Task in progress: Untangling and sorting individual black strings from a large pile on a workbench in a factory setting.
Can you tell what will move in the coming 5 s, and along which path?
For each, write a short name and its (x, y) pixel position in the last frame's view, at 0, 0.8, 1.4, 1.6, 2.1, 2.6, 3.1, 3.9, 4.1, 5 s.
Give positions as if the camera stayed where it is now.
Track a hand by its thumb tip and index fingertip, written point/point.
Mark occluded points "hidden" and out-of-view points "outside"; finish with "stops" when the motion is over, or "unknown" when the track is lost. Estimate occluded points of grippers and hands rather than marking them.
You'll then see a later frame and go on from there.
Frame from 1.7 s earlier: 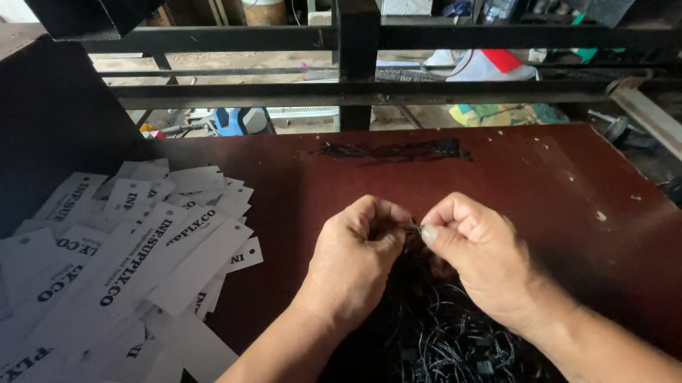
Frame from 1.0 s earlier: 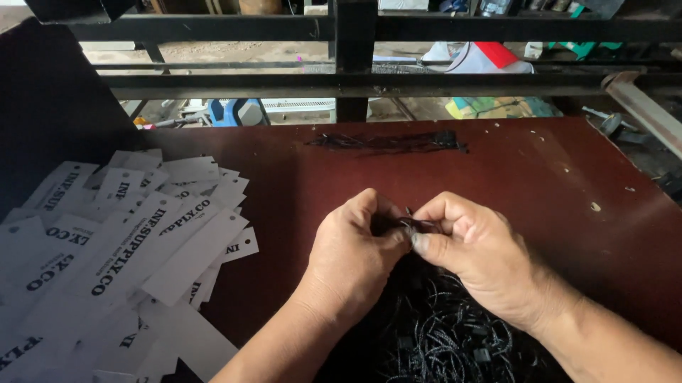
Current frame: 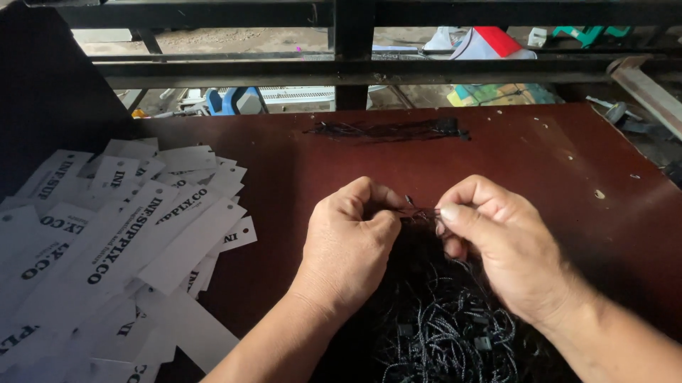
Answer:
black tag string: (420, 214) (434, 207) (471, 187) (503, 180) (479, 201) (402, 168) (399, 141) (398, 133) (399, 132) hidden
left hand: (388, 220)/(406, 216) (381, 223)/(376, 232) (502, 229)/(489, 160) (488, 210)/(482, 228) (468, 226)/(455, 243) (329, 165)/(325, 173) (325, 135)/(319, 139) (332, 128)/(323, 131) (332, 124)/(318, 129) (394, 229)/(389, 230)
right hand: (442, 212)/(441, 215) (478, 196)/(474, 204) (486, 180)/(483, 175) (549, 119)/(545, 112) (526, 176)/(519, 172) (478, 168)/(471, 169) (469, 141)/(470, 141) (465, 126)/(468, 137) (479, 122)/(471, 135) (433, 224)/(420, 211)

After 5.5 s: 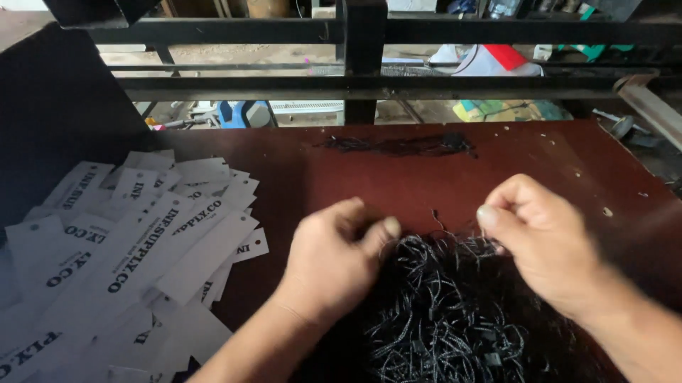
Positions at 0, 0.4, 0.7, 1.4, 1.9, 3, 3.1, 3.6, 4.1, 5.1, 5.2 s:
black tag string: (469, 240) (485, 243) (496, 228) (512, 248) (529, 208) (410, 181) (408, 179) (408, 164) (407, 147) hidden hidden
left hand: (397, 225)/(389, 236) (516, 268)/(507, 229) (474, 251)/(472, 275) (575, 286)/(539, 206) (493, 242)/(491, 260) (327, 179)/(323, 197) (327, 172)/(325, 179) (335, 154)/(334, 162) (337, 150)/(335, 158) (405, 242)/(385, 259) (406, 244)/(381, 257)
right hand: (482, 214)/(490, 221) (498, 198)/(500, 206) (558, 193)/(552, 196) (538, 253)/(542, 235) (595, 141)/(601, 131) (489, 187)/(496, 189) (481, 179)/(488, 186) (477, 166)/(476, 167) (471, 147)/(475, 149) (459, 243)/(458, 237) (463, 252)/(453, 242)

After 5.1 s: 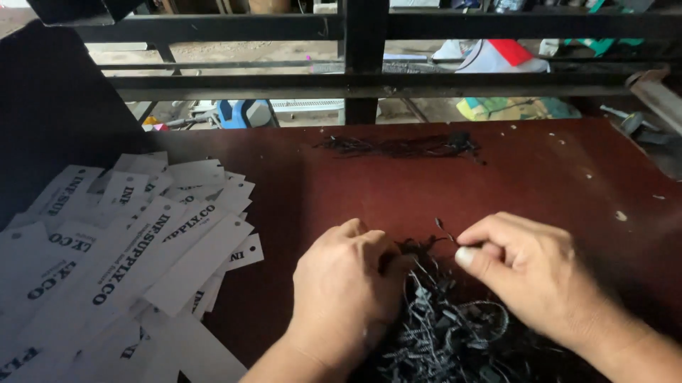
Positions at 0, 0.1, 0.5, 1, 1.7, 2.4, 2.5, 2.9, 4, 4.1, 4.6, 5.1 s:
black tag string: hidden hidden hidden hidden hidden (487, 296) (504, 292) (499, 267) (417, 211) (417, 196) (407, 162) (403, 157)
left hand: (407, 256)/(385, 274) (408, 257)/(381, 271) (402, 260)/(392, 271) (426, 297)/(414, 288) (426, 283)/(409, 284) (425, 284)/(409, 283) (425, 282)/(412, 283) (458, 264)/(404, 254) (331, 214)/(318, 224) (332, 192)/(326, 205) (331, 160)/(330, 165) (333, 155)/(330, 158)
right hand: (463, 256)/(462, 249) (468, 265)/(457, 254) (478, 299)/(459, 288) (472, 309)/(455, 284) (465, 301)/(490, 326) (509, 315)/(484, 298) (536, 277)/(513, 287) (535, 240)/(510, 244) (507, 210)/(504, 211) (502, 194)/(502, 195) (480, 165)/(480, 162) (471, 156)/(472, 154)

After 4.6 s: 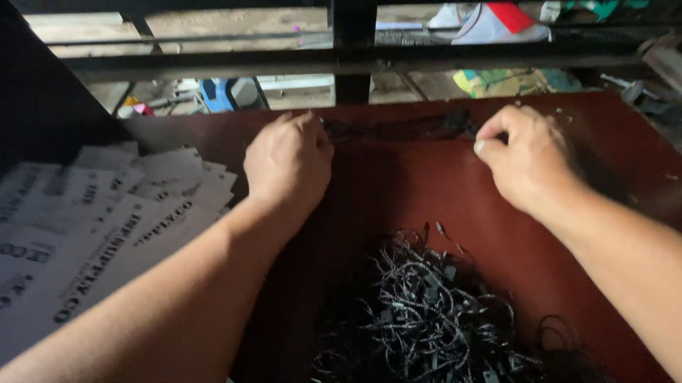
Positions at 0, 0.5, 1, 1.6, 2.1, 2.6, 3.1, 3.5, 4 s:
black tag string: hidden hidden hidden hidden (495, 273) (545, 232) (429, 215) (417, 182) (403, 145)
left hand: (320, 144)/(319, 149) (322, 137)/(319, 140) (307, 139)/(303, 135) (414, 274)/(398, 262) (387, 226)/(379, 226) (563, 278)/(549, 321) (338, 221)/(325, 234) (334, 186)/(324, 193) (331, 147)/(325, 150)
right hand: (482, 144)/(482, 141) (473, 135)/(474, 133) (524, 123)/(517, 113) (481, 297)/(459, 269) (517, 252)/(513, 256) (582, 143)/(563, 155) (518, 217)/(510, 211) (502, 177)/(494, 179) (476, 142)/(481, 149)

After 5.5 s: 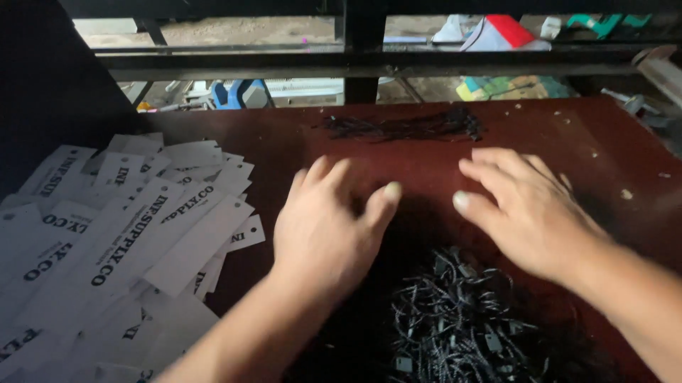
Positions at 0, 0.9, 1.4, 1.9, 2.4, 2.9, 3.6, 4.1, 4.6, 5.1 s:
black tag string: hidden hidden hidden hidden hidden (488, 275) (513, 251) (516, 215) (491, 191) (519, 185)
left hand: (395, 188)/(365, 197) (362, 143)/(338, 90) (375, 154)/(348, 110) (364, 169)/(331, 114) (400, 265)/(394, 263) (447, 350)/(416, 300) (496, 292)/(480, 275) (514, 245)/(506, 261) (472, 218)/(474, 222) (494, 205)/(476, 232)
right hand: (461, 197)/(463, 164) (472, 147)/(487, 109) (463, 128)/(455, 105) (517, 173)/(520, 132) (496, 260)/(478, 249) (501, 288)/(487, 269) (560, 239)/(540, 236) (532, 190)/(525, 184) (553, 170)/(546, 173) (579, 162)/(572, 163)

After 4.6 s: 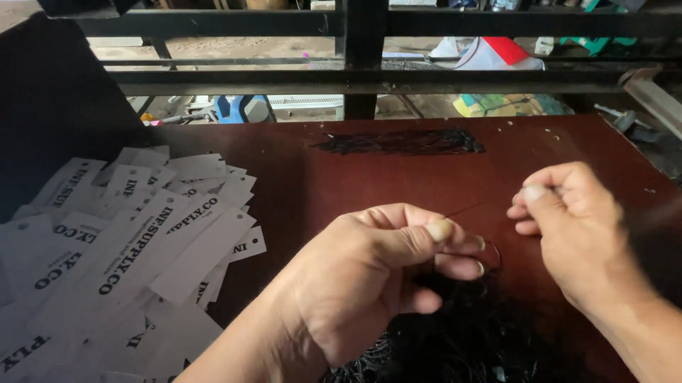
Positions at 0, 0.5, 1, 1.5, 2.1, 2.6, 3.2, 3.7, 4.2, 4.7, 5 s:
black tag string: (474, 207) (500, 202) (410, 184) (403, 154) hidden hidden hidden hidden hidden hidden hidden
black tag string: hidden hidden hidden hidden hidden (473, 283) (486, 281) (530, 251) (524, 185) (412, 185) (403, 156)
left hand: (452, 234)/(454, 238) (472, 222)/(457, 247) (328, 179)/(331, 191) (336, 152)/(330, 156) (316, 155)/(316, 151) (387, 272)/(380, 261) (382, 276)/(399, 246) (587, 272)/(548, 191) (495, 187)/(487, 229) (340, 186)/(333, 198) (331, 156)/(330, 162)
right hand: (534, 187)/(528, 190) (558, 179)/(551, 180) (488, 180)/(482, 183) (472, 151)/(475, 155) (498, 147)/(499, 141) (487, 290)/(478, 284) (511, 270)/(512, 283) (555, 222)/(566, 202) (587, 188)/(598, 174) (481, 181)/(481, 177) (470, 159)/(471, 159)

